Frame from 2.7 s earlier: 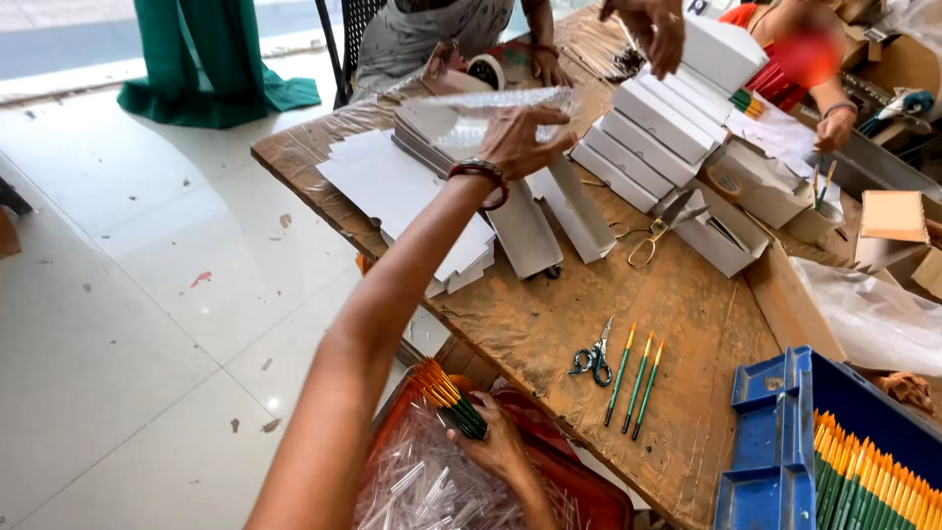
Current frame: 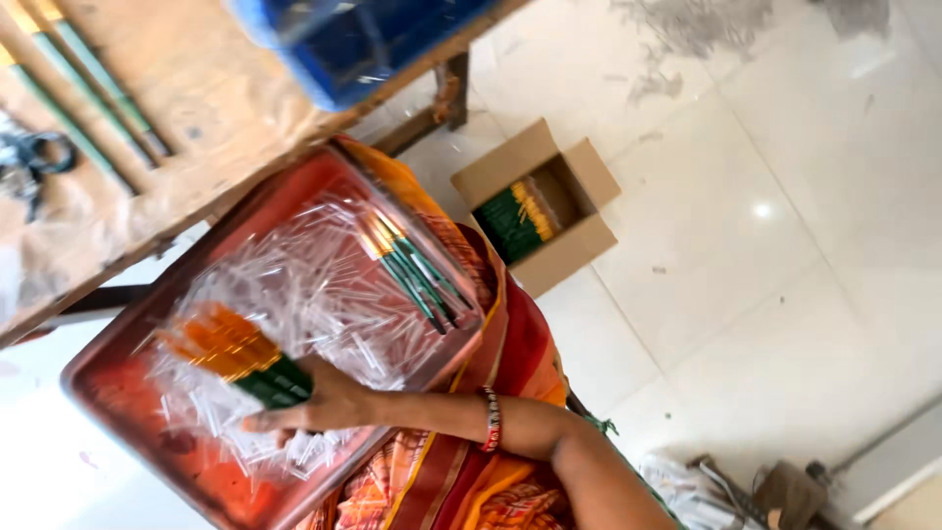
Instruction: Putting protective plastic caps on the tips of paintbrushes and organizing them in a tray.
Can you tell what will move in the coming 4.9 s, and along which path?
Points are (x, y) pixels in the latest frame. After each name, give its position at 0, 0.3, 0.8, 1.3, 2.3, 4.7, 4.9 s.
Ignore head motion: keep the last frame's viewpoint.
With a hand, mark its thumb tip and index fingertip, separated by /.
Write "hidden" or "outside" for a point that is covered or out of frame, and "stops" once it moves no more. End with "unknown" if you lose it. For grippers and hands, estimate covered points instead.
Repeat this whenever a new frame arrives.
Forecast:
red plastic tray of clear caps: (280, 346) (264, 358) (285, 338) (257, 332) (221, 356) stops
bunch of green paintbrushes: (247, 361) (289, 281) (331, 239) (342, 273) (405, 241) (377, 226) (401, 215)
left hand: (44, 400)/outside (111, 437)/(20, 446) (85, 428)/outside (55, 413)/outside (295, 194)/(300, 191) unknown
right hand: (253, 427)/(278, 419) (271, 343)/(287, 341) (302, 286)/(309, 280) (312, 315)/(316, 311) (352, 253)/(362, 257) (337, 255)/(346, 258) (370, 259)/(375, 246)

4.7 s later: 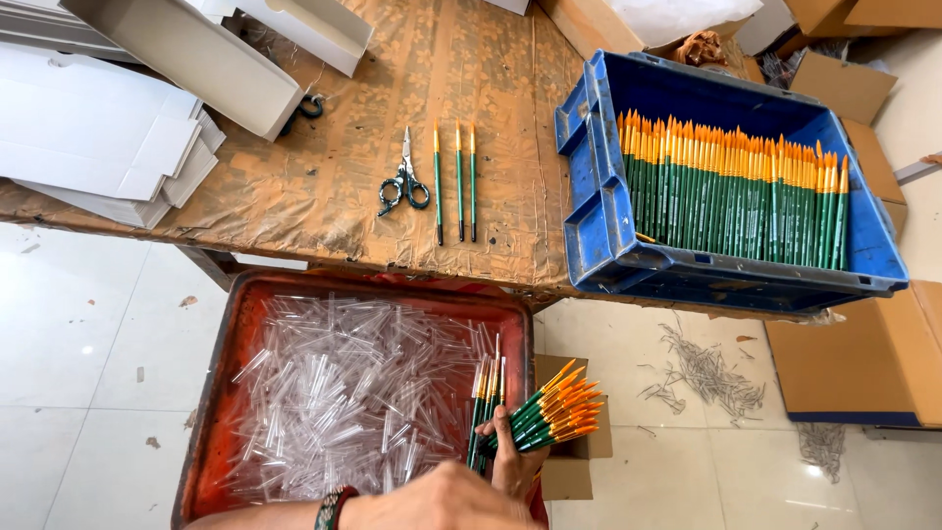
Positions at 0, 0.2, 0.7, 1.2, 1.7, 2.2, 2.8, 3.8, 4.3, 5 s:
bunch of green paintbrushes: (548, 415) (570, 422) (548, 441) (547, 448) (511, 438) (528, 431) (515, 423) (501, 417) (507, 421) (511, 392)
green paintbrush: hidden (542, 400) (497, 416) (494, 419) (487, 400) hidden hidden hidden hidden hidden
green paintbrush: hidden hidden hidden hidden hidden hidden (499, 479) (506, 514) (438, 374) (510, 469)
clear plastic cap: hidden hidden (490, 341) (473, 321) hidden hidden hidden hidden hidden hidden
right hand: (505, 409)/(505, 416) (524, 431)/(531, 425) (494, 448)/(500, 436) (487, 454)/(490, 442) (481, 434)/(487, 426) (481, 449)/(478, 445) (477, 449)/(474, 453) (464, 455)/(457, 455) (466, 466)/(460, 462) (470, 419)/(471, 423)

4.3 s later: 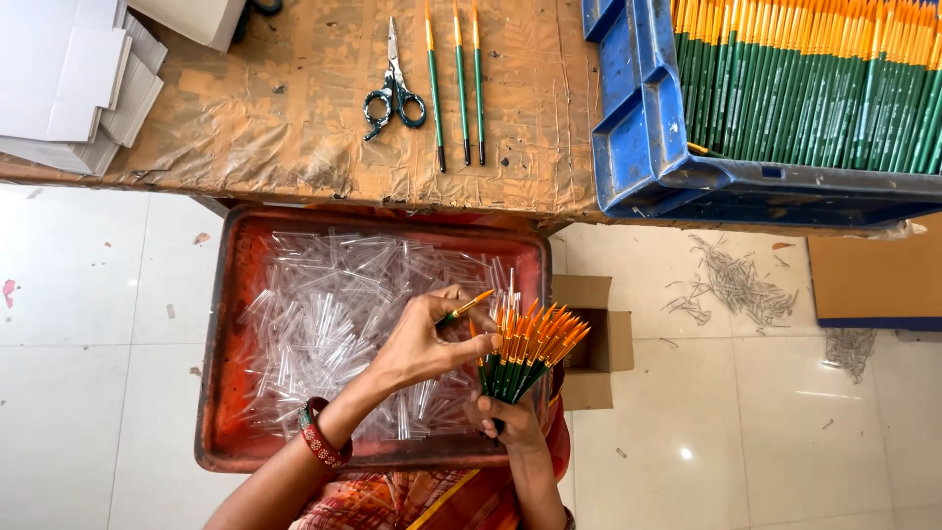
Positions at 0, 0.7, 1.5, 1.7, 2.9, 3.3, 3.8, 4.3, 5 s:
bunch of green paintbrushes: (525, 356) (530, 326) (527, 332) (529, 338) (573, 352) (588, 356) (599, 375) (598, 372) (570, 391)
green paintbrush: (449, 317) (531, 426) hidden hidden hidden hidden hidden hidden hidden
green paintbrush: hidden hidden hidden hidden (521, 329) (539, 339) (552, 354) (546, 349) (516, 371)
left hand: (493, 342)/(486, 324) (477, 450)/(472, 453) unknown
right hand: (483, 402)/(477, 397) (487, 354)/(488, 357) (482, 351)/(485, 357) (485, 358)/(486, 366) (518, 352)/(529, 343) (532, 357)/(536, 346) (546, 372)/(559, 360) (544, 374)/(551, 355) (510, 390)/(520, 373)

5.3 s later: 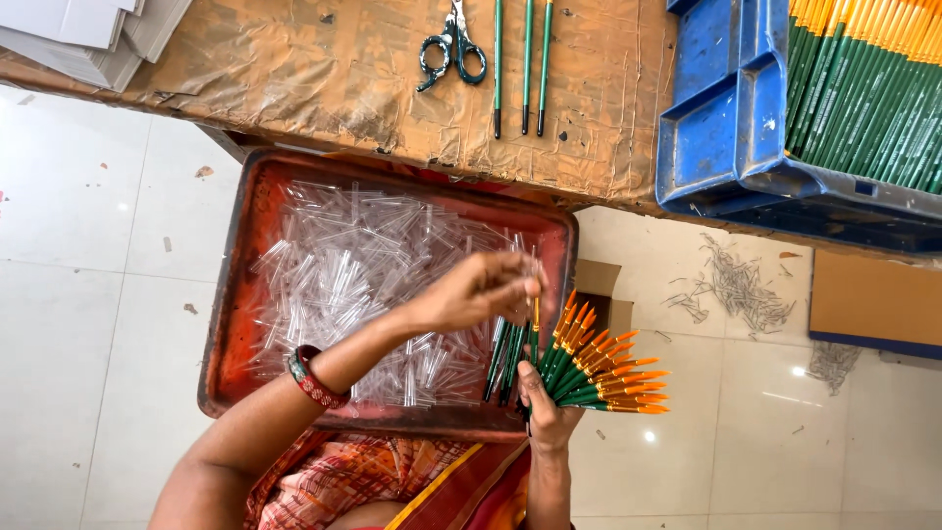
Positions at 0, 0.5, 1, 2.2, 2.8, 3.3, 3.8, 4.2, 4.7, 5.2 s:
bunch of green paintbrushes: (592, 368) (593, 352) (602, 383) (599, 380) (606, 406) (580, 362) (559, 353) (565, 354) (604, 356) (594, 386)
green paintbrush: hidden (555, 331) (539, 358) hidden hidden hidden hidden hidden hidden hidden
green paintbrush: hidden hidden hidden hidden hidden hidden hidden (540, 340) (557, 342) (531, 368)
left hand: (527, 275)/(543, 274) (511, 300)/(510, 291) (526, 252)/(540, 255) (531, 275)/(539, 284) (502, 326)/(482, 319) (474, 381)/(479, 371) (473, 294)/(466, 297) (486, 297)/(485, 294) (489, 287)/(493, 287) (530, 256)/(541, 257)
right hand: (526, 366)/(532, 352) (543, 352)/(549, 345) (530, 379)/(536, 365) (531, 373)/(541, 363) (558, 377)/(562, 381) (529, 362)/(533, 360) (513, 360)/(510, 361) (521, 359)/(518, 358) (549, 355)/(551, 339) (525, 380)/(526, 365)

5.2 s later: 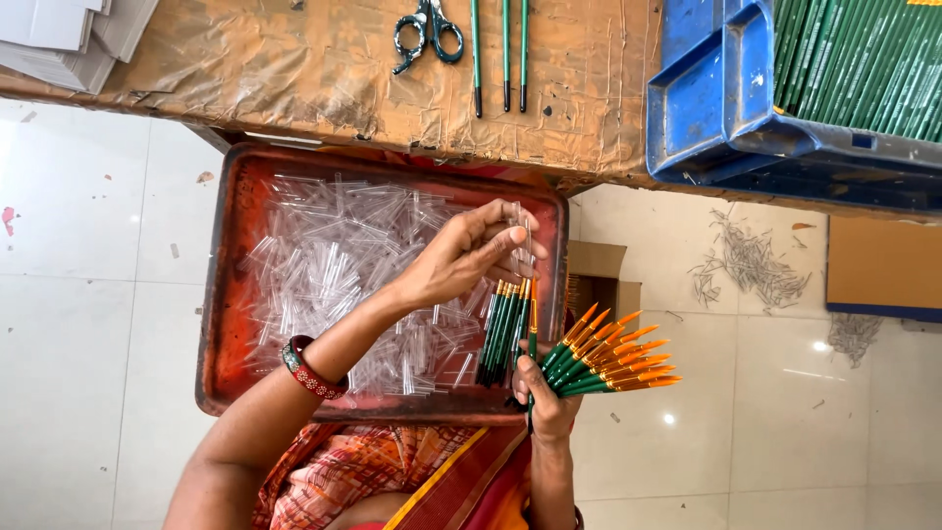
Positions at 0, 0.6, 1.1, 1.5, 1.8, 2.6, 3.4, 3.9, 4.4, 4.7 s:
bunch of green paintbrushes: (596, 362) (591, 326) (590, 356) (594, 361) (587, 351) (601, 360) (555, 328) (570, 331) (571, 340) (565, 342)
green paintbrush: (531, 347) (519, 322) hidden hidden hidden hidden hidden hidden hidden hidden
clear plastic cap: hidden hidden (537, 244) (537, 243) (541, 280) hidden hidden hidden hidden hidden
left hand: (518, 231)/(531, 232) (509, 270)/(506, 255) (531, 244)/(549, 246) (531, 239)/(549, 243) (541, 289)/(540, 286) (528, 250)/(542, 259) (493, 275)/(496, 272) (482, 297)/(476, 300) (485, 306)/(478, 313) (490, 305)/(476, 311)
right hand: (525, 359)/(526, 344) (541, 335)/(538, 335) (530, 353)/(536, 343) (532, 358)/(535, 350) (533, 344)/(542, 338) (534, 360)/(539, 347) (521, 320)/(524, 316) (533, 319)/(538, 319) (532, 328)/(532, 338) (528, 331)/(541, 320)

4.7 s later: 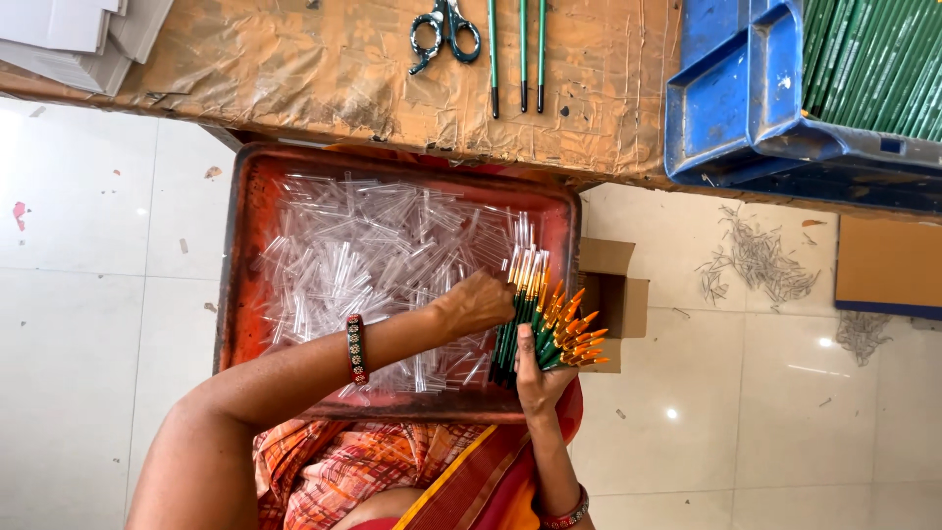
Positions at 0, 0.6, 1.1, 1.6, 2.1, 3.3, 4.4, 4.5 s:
bunch of green paintbrushes: (564, 337) (589, 340) (570, 331) (585, 324) (586, 333) (592, 344) (578, 321) (582, 320)
clear plastic cap: hidden (513, 231) (526, 274) hidden hidden hidden hidden hidden
left hand: (489, 301)/(475, 307) (502, 222)/(518, 225) (524, 278)/(519, 274) (515, 260)/(522, 256) (524, 264)/(525, 270) (519, 254)/(522, 262) (476, 293)/(464, 293) (490, 304)/(469, 295)
right hand: (527, 327)/(540, 315) (525, 339)/(524, 332) (523, 328)/(531, 324) (535, 333)/(536, 319) (523, 339)/(528, 324) (523, 349)/(526, 340) (532, 330)/(525, 320) (537, 329)/(533, 313)

